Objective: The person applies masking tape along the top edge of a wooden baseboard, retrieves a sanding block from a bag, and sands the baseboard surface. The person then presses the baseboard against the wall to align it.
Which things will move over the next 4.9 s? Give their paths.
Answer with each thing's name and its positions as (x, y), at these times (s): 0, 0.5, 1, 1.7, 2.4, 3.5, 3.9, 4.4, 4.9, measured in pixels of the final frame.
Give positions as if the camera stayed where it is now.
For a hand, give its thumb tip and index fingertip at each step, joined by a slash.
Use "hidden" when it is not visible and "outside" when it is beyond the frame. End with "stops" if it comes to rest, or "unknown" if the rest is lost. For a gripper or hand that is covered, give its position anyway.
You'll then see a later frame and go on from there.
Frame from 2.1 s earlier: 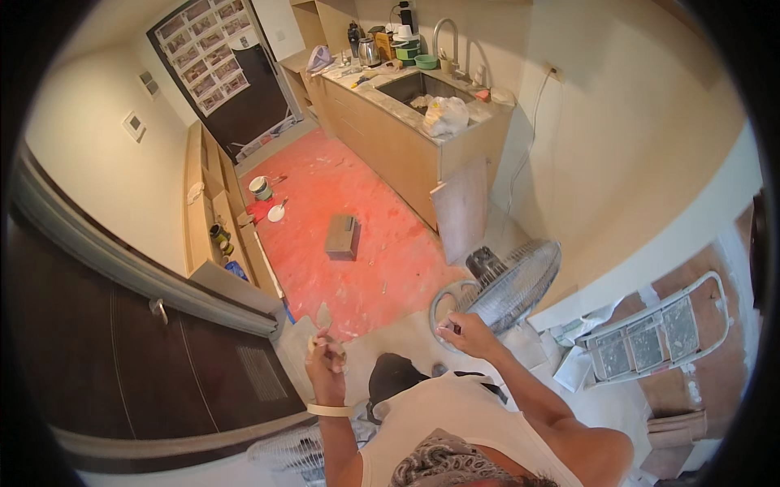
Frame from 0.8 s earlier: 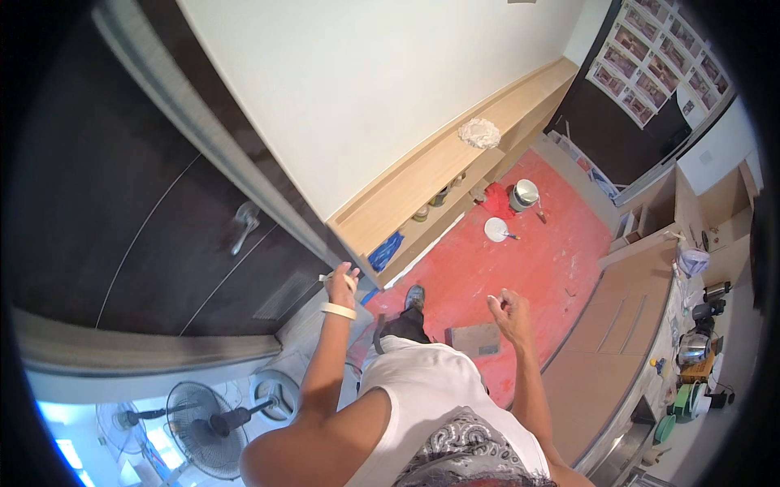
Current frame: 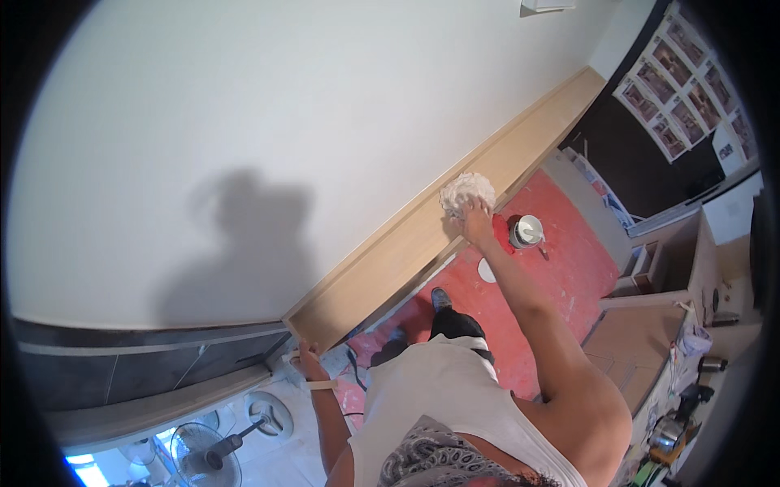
white cloth rag: (467, 195) (474, 166) (416, 210) (288, 326) (352, 375) (473, 188) (475, 211) (415, 225) (486, 162)
roll of masking tape: (299, 357) (334, 401) (331, 396) (336, 459) (335, 450) (349, 390) (362, 340) (404, 237) (465, 221)
left hand: (302, 339)/(299, 342) (326, 383)/(321, 389) (324, 384)/(322, 383) (323, 453)/(324, 450) (325, 442)/(324, 440) (346, 375)/(341, 371) (374, 331)/(368, 329) (422, 240)/(416, 234) (479, 227)/(467, 214)
right hand: (453, 220)/(458, 200) (478, 178)/(477, 161) (417, 219)/(415, 199) (291, 330)/(296, 314) (368, 369)/(356, 367) (474, 201)/(469, 183) (453, 228)/(451, 210) (402, 249)/(390, 242) (478, 177)/(468, 167)

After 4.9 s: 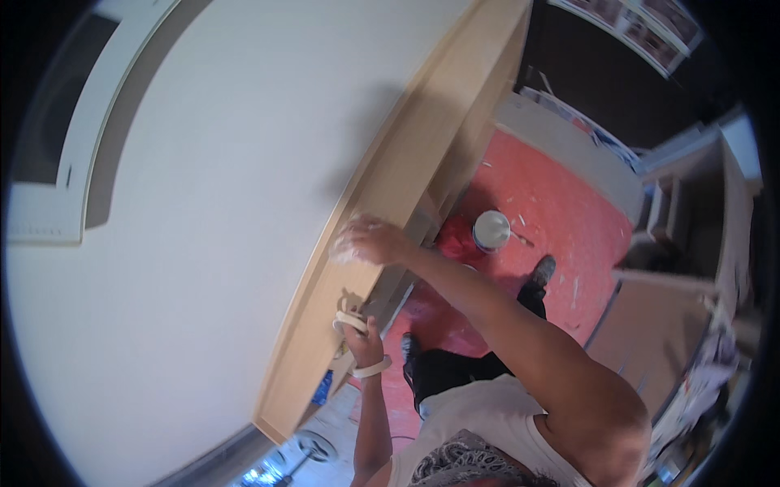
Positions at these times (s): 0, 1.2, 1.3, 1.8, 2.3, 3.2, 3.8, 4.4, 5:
white cloth rag: (349, 245) (456, 66) (482, 28) (456, 83) (488, 12) (504, 11) (472, 73) (428, 83) outside
roll of masking tape: (351, 321) (482, 246) (495, 189) (500, 155) (489, 132) (503, 106) (521, 113) (560, 209) (508, 126)
left hand: (372, 320)/(354, 309) (492, 228)/(479, 236) (508, 175)/(491, 181) (506, 142)/(498, 150) (496, 120)/(487, 128) (506, 94)/(497, 103) (524, 98)/(516, 107) (553, 194)/(548, 199) (512, 115)/(504, 121)
right hand: (357, 253)/(341, 247) (462, 75)/(447, 73) (487, 37)/(476, 30) (465, 90)/(452, 90) (491, 13)/(490, 10) (511, 14)/(503, 11) (484, 77)/(469, 80) (444, 84)/(430, 87) (499, 0)/outside

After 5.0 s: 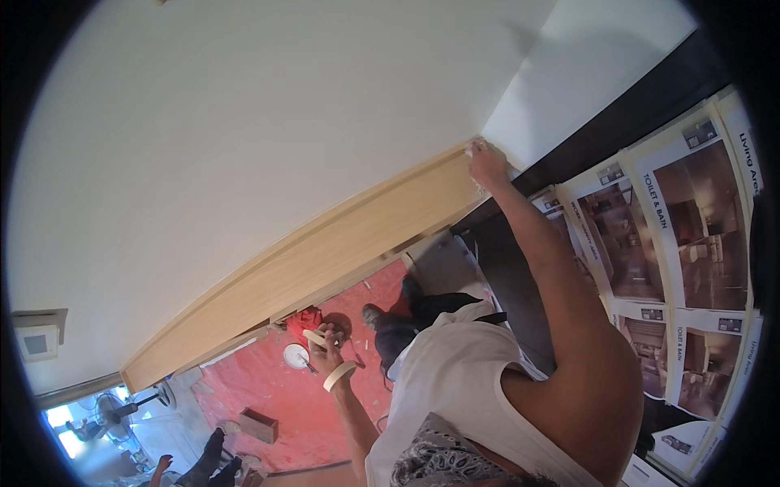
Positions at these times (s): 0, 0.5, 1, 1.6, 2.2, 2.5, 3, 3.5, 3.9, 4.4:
white cloth rag: (477, 151) (489, 233) (463, 246) (460, 209) (439, 196) (464, 166) (472, 167) (497, 195) hidden hidden
roll of masking tape: (316, 338) (322, 343) (318, 346) (319, 344) (323, 343) (324, 325) (332, 330) (340, 321) (328, 340) (364, 451)
left hand: (327, 332)/(324, 327) (333, 335)/(331, 330) (330, 337)/(325, 333) (330, 336)/(326, 331) (335, 333)/(329, 329) (337, 318)/(334, 314) (343, 325)/(341, 322) (355, 312)/(348, 316) (340, 330)/(342, 335) (359, 452)/(353, 440)
right hand: (475, 161)/(473, 145) (481, 213)/(487, 202) (465, 240)/(460, 222) (458, 221)/(462, 197) (443, 199)/(442, 181) (465, 178)/(469, 159) (470, 181)/(474, 162) (489, 189)/(487, 184) (416, 188)/(420, 187) (367, 436)/(350, 439)

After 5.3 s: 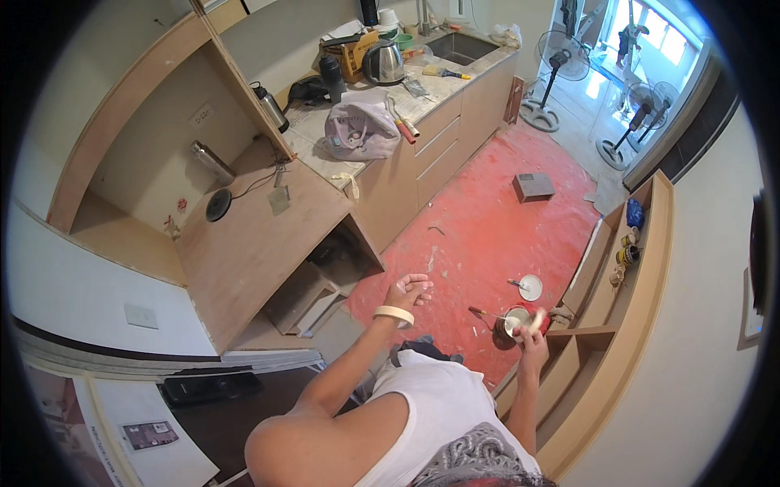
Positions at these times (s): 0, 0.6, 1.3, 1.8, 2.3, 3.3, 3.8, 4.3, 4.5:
roll of masking tape: (534, 323) (494, 247) (466, 173) (444, 129) (406, 103) stops
lavender fabric tool bag: (362, 129) (362, 129) (362, 129) (367, 133) (366, 130) (378, 124) (373, 139) (375, 128) (377, 123)
left hand: (425, 283)/(427, 278) (381, 216)/(383, 213) (353, 147)/(347, 146) (345, 137)/(332, 143) (365, 149)/(356, 146) (345, 109)/(345, 107) (343, 125)/(343, 124) (346, 136)/(346, 138) (356, 134)/(354, 138)
right hand: (524, 327)/(523, 327) (500, 253)/(496, 255) (465, 165)/(463, 171) (443, 134)/(437, 129) (404, 108)/(404, 94) (345, 122)/(347, 124) (356, 141)/(356, 140) (355, 124)/(352, 124) (367, 109)/(365, 111)

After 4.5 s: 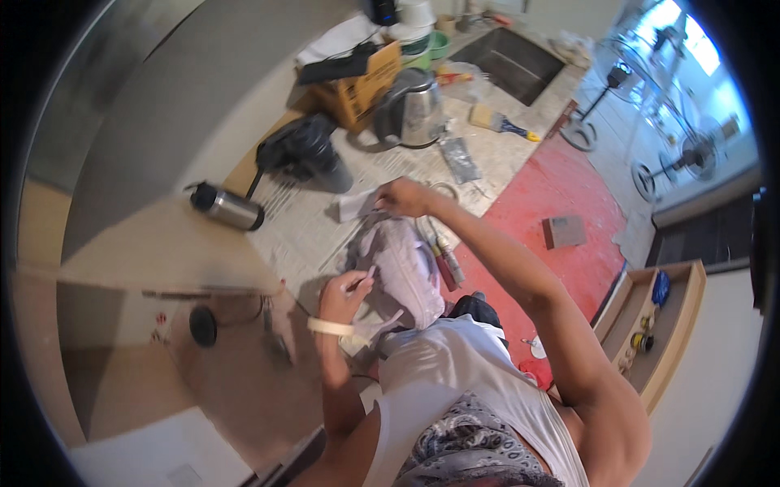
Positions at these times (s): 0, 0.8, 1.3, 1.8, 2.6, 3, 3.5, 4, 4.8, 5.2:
lavender fabric tool bag: (402, 268) (402, 276) (388, 282) (368, 276) (357, 271) (348, 280) (356, 272) (357, 273) (363, 272) (369, 265)
left hand: (369, 283)/(365, 279) (376, 286)/(374, 279) (332, 233)/(331, 221) (305, 245)/(299, 230) (355, 284)/(351, 274) (366, 281)/(362, 274) (343, 281)/(339, 279) (354, 307)/(346, 306) (355, 303)/(344, 297) (346, 282)/(328, 268)
right hand: (380, 208)/(377, 204) (381, 223)/(377, 214) (334, 228)/(332, 217) (354, 260)/(356, 254) (379, 293)/(367, 272) (373, 267)/(371, 259) (423, 295)/(423, 286) (387, 278)/(383, 263) (386, 273)/(390, 250) (368, 262)/(379, 247)

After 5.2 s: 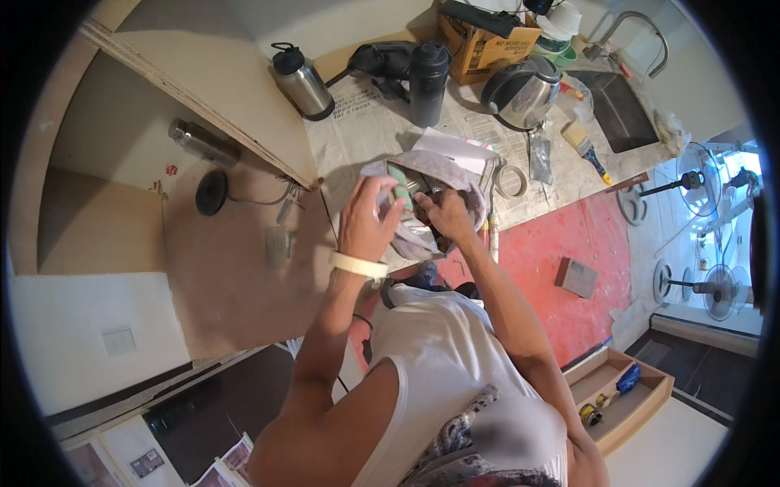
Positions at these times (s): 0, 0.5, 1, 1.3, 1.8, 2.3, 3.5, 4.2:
lavender fabric tool bag: (427, 202) (424, 200) (434, 178) (428, 183) (432, 183) (430, 184) (437, 176) (424, 189)
left hand: (400, 204)/(391, 182) (430, 145)/(431, 131) (399, 159)/(394, 142) (384, 147)/(381, 137) (391, 151)/(391, 136) (388, 149)/(390, 136) (391, 146)/(392, 130) (397, 171)/(377, 142)
right hand: (417, 201)/(431, 194) (399, 195)/(408, 182) (417, 180)/(414, 149) (421, 219)/(421, 204) (430, 189)/(433, 177) (423, 180)/(429, 168) (442, 176)/(441, 168) (453, 186)/(449, 177)

